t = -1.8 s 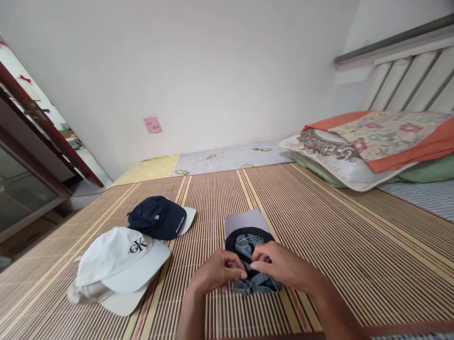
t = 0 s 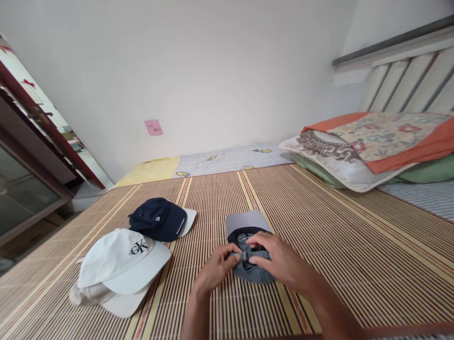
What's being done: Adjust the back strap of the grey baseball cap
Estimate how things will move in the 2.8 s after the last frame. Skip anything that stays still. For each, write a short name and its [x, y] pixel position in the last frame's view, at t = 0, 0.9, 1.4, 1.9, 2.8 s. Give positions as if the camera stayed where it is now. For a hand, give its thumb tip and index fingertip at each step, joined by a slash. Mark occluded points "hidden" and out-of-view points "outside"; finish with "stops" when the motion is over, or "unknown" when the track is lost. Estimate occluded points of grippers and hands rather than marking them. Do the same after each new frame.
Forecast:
right hand: [254, 257]/[246, 247] [252, 256]/[248, 255] [251, 255]/[247, 252] [269, 261]/[266, 258] [266, 250]/[267, 255]

